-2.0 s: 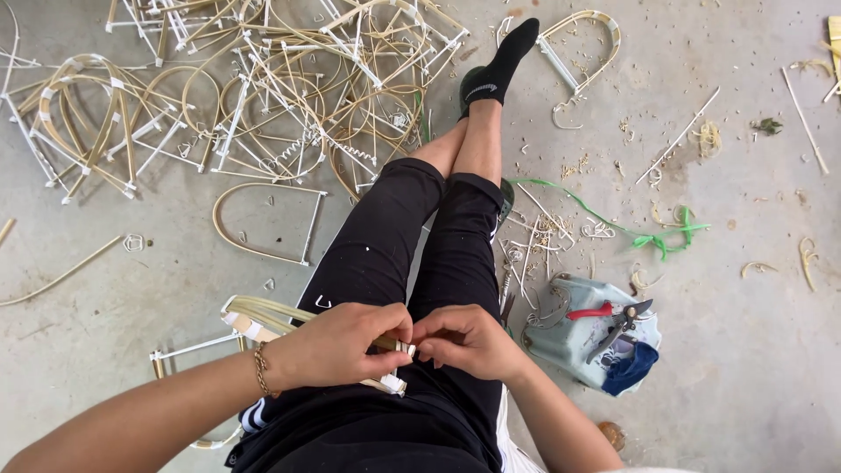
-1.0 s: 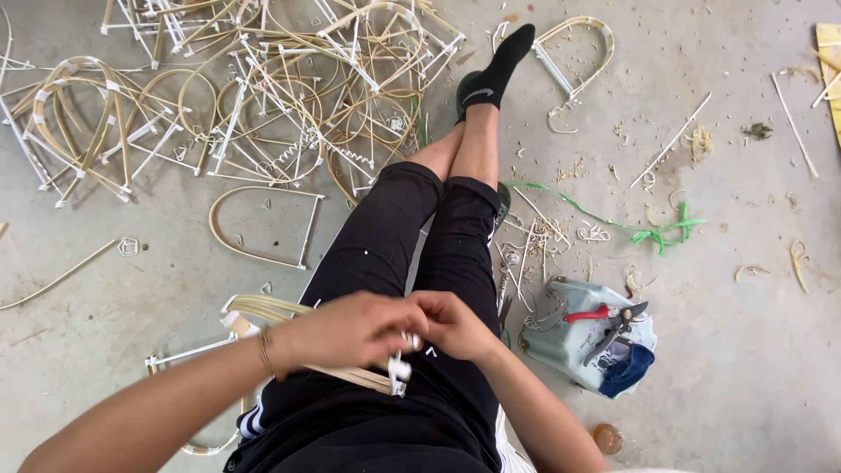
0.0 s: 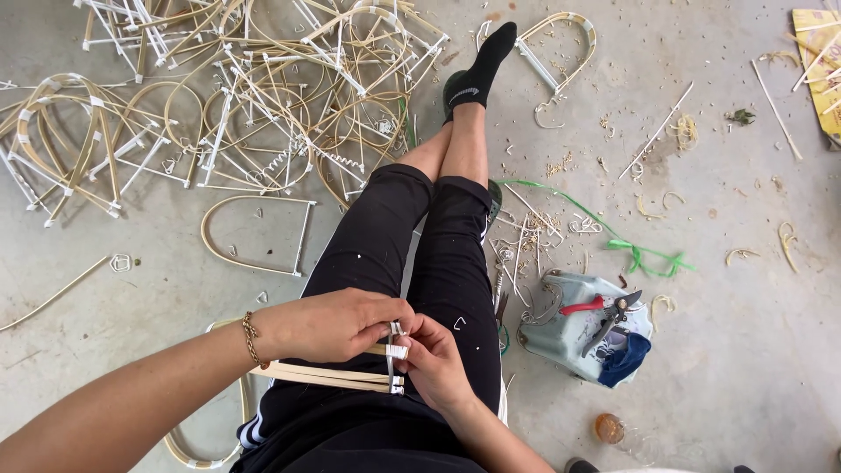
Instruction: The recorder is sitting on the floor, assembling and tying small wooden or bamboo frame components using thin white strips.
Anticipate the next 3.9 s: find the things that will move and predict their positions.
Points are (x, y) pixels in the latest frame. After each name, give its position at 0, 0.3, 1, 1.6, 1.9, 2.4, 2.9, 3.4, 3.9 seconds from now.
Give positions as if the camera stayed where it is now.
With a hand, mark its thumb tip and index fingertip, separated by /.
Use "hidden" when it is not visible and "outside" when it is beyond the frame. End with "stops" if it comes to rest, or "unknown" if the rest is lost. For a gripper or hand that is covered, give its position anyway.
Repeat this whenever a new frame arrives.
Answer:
U-shaped bamboo frame with white crossbars: (322, 357) (320, 359) (316, 331) (398, 271) (413, 269) (432, 247) (476, 269) (487, 295) (489, 297)
left hand: (386, 336)/(405, 330) (387, 343)/(399, 344) (378, 319)/(386, 270) (346, 193)/(358, 184) (359, 203)/(369, 206) (377, 246)/(387, 228) (370, 269)/(378, 228) (395, 304)/(402, 256) (403, 307)/(408, 263)
right hand: (402, 336)/(401, 334) (404, 346)/(403, 344) (456, 296)/(446, 300) (448, 334)/(442, 282) (448, 318)/(451, 283) (459, 315)/(466, 274) (497, 280)/(494, 265) (494, 285)/(498, 256) (494, 292)/(499, 263)

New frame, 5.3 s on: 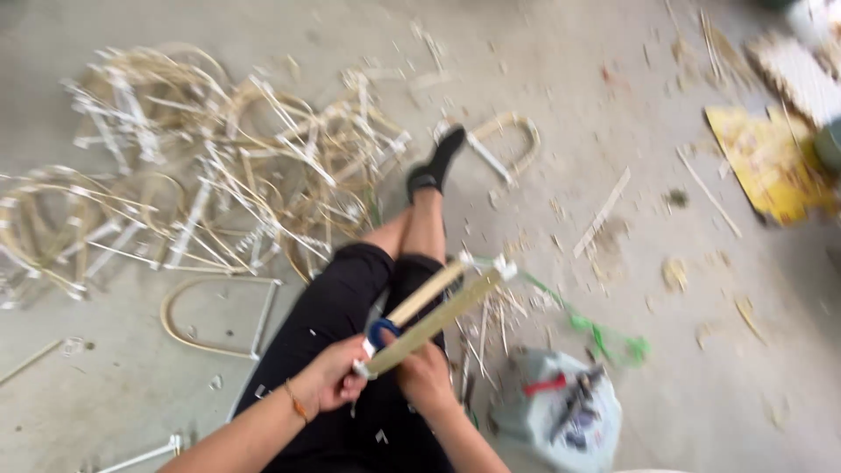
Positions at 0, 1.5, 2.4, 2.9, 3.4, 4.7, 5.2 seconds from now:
U-shaped bamboo frame with white crossbars: (431, 319) (464, 305) (229, 247) outside stops
dark blue cloth: (382, 332) (393, 313) (580, 405) hidden hidden hidden hidden
double-strip bamboo arch frame with white ties: hidden hidden hidden hidden hidden (227, 223) (251, 252)
left hand: (368, 361)/(376, 349) (385, 347)/(393, 342) (170, 326)/(173, 308) outside (239, 363)/(231, 355) (292, 275)/(278, 245) (278, 300)/(284, 296)
right hand: (398, 354)/(386, 332) (414, 328)/(404, 309) (574, 392)/(588, 381) unknown

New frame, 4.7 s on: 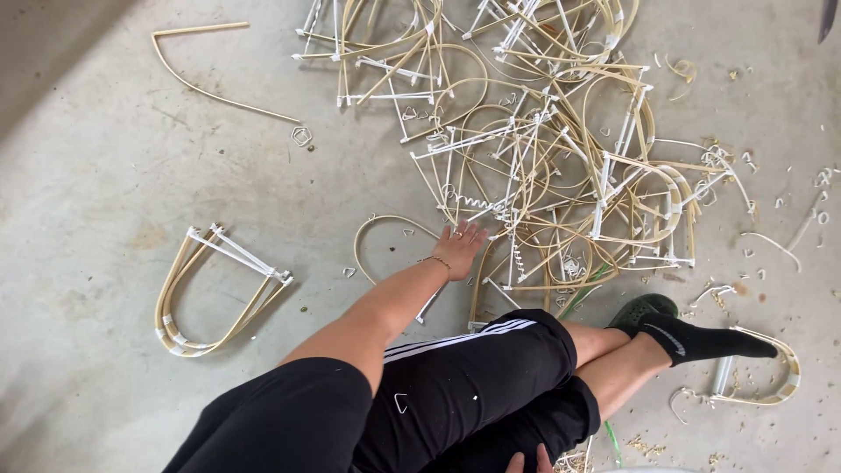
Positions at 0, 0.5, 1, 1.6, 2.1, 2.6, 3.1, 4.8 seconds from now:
double-strip bamboo arch frame with white ties: (470, 177) (471, 233) (569, 324) (528, 440) (513, 457) outside outside (421, 273)
white crossbar with twisted strip end: hidden (459, 197) (537, 236) (520, 338) (495, 358) outside hidden hidden
left hand: (463, 266)/(481, 234) (443, 285)/(449, 286) (495, 375)/(509, 376) (449, 462)/(456, 468) outside outside outside (440, 353)/(462, 339)

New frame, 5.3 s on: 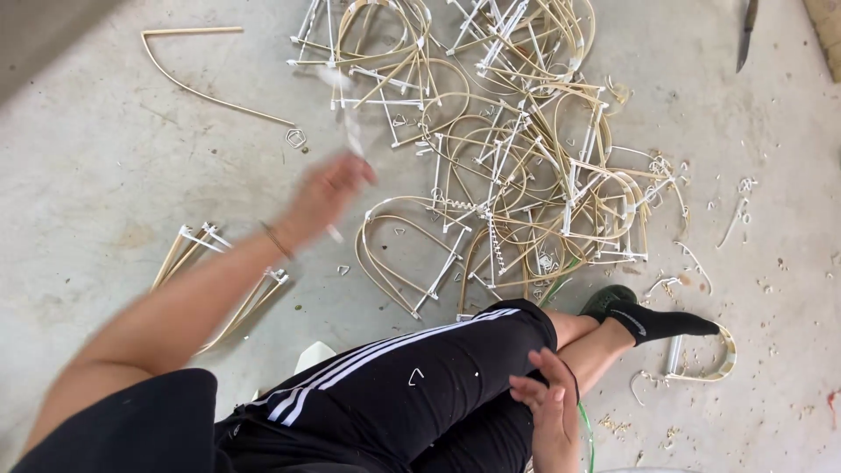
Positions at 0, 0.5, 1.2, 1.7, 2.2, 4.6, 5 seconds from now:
white crossbar with twisted strip end: (350, 145) (336, 100) stops
single bent bamboo strip: hidden hidden hidden (576, 234) (509, 348) (243, 103) (238, 124)
white crossbar with coiled ends: hidden hidden hidden (536, 303) hidden outside outside
left hand: (363, 183)/(370, 187) (365, 223)/(357, 212) (468, 242)/(469, 227) (512, 277)/(509, 278) (478, 420)/(489, 409) (358, 183)/(358, 166) (363, 254)/(367, 248)
right hand: (562, 389)/(548, 357) (534, 430)/(516, 417) (460, 447)/outside (490, 408)/(500, 396) (442, 408)/(455, 388) outside outside

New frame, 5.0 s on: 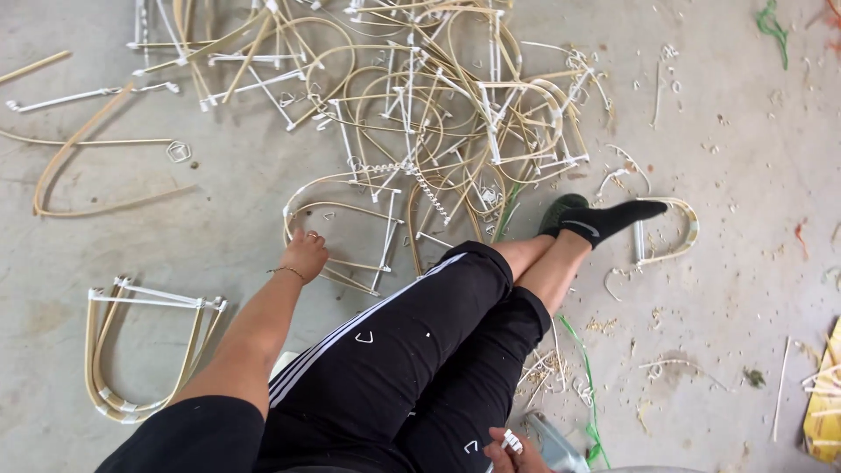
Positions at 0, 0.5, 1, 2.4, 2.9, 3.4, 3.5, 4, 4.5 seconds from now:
double-strip bamboo arch frame with white ties: (339, 230) (346, 227) (516, 378) outside outside outside outside outside outside
white crossbar with coiled ends: (511, 443) (524, 444) (497, 460) (489, 470) (463, 447) (453, 457) stops
left hand: (319, 259)/(323, 252) (323, 257)/(327, 249) (373, 396)/(382, 383) (474, 375)/(507, 376) (500, 397)/(510, 394) (487, 442)/(481, 418) (484, 442)/(480, 419) stops
right hand: (494, 445)/(499, 432) (518, 454)/(506, 440) (534, 410)/(516, 386) (528, 458)/(507, 450) (480, 424)/(459, 436) (459, 428)/(441, 436) (459, 431)/(443, 433) (486, 439)/(499, 437) (517, 457)/(541, 451)

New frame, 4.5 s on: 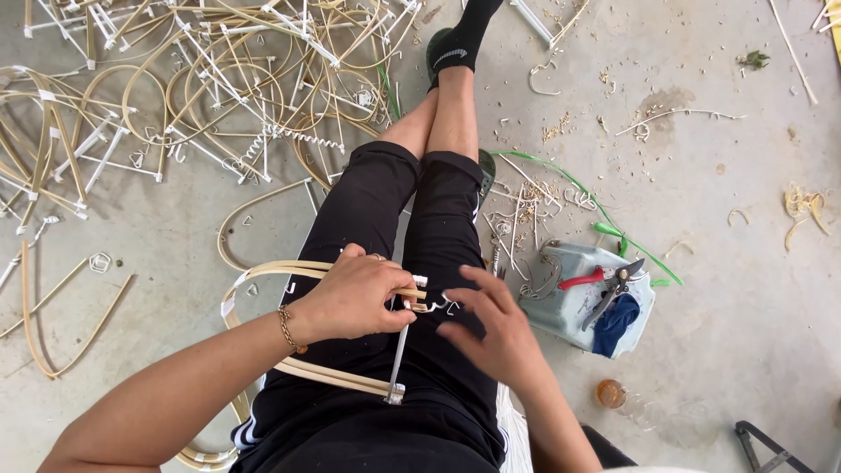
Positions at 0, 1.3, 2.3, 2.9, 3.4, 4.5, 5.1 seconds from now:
left hand: (409, 321)/(406, 307) (403, 317)/(395, 313) (400, 308)/(389, 304) (407, 311)/(411, 299) (408, 299)/(401, 296) stops
right hand: (450, 315)/(458, 296) (443, 296)/(439, 290) (422, 316)/(424, 298) (429, 311)/(416, 297) (416, 311)/(419, 289) (430, 308)/(423, 312) (442, 260)/(432, 273)

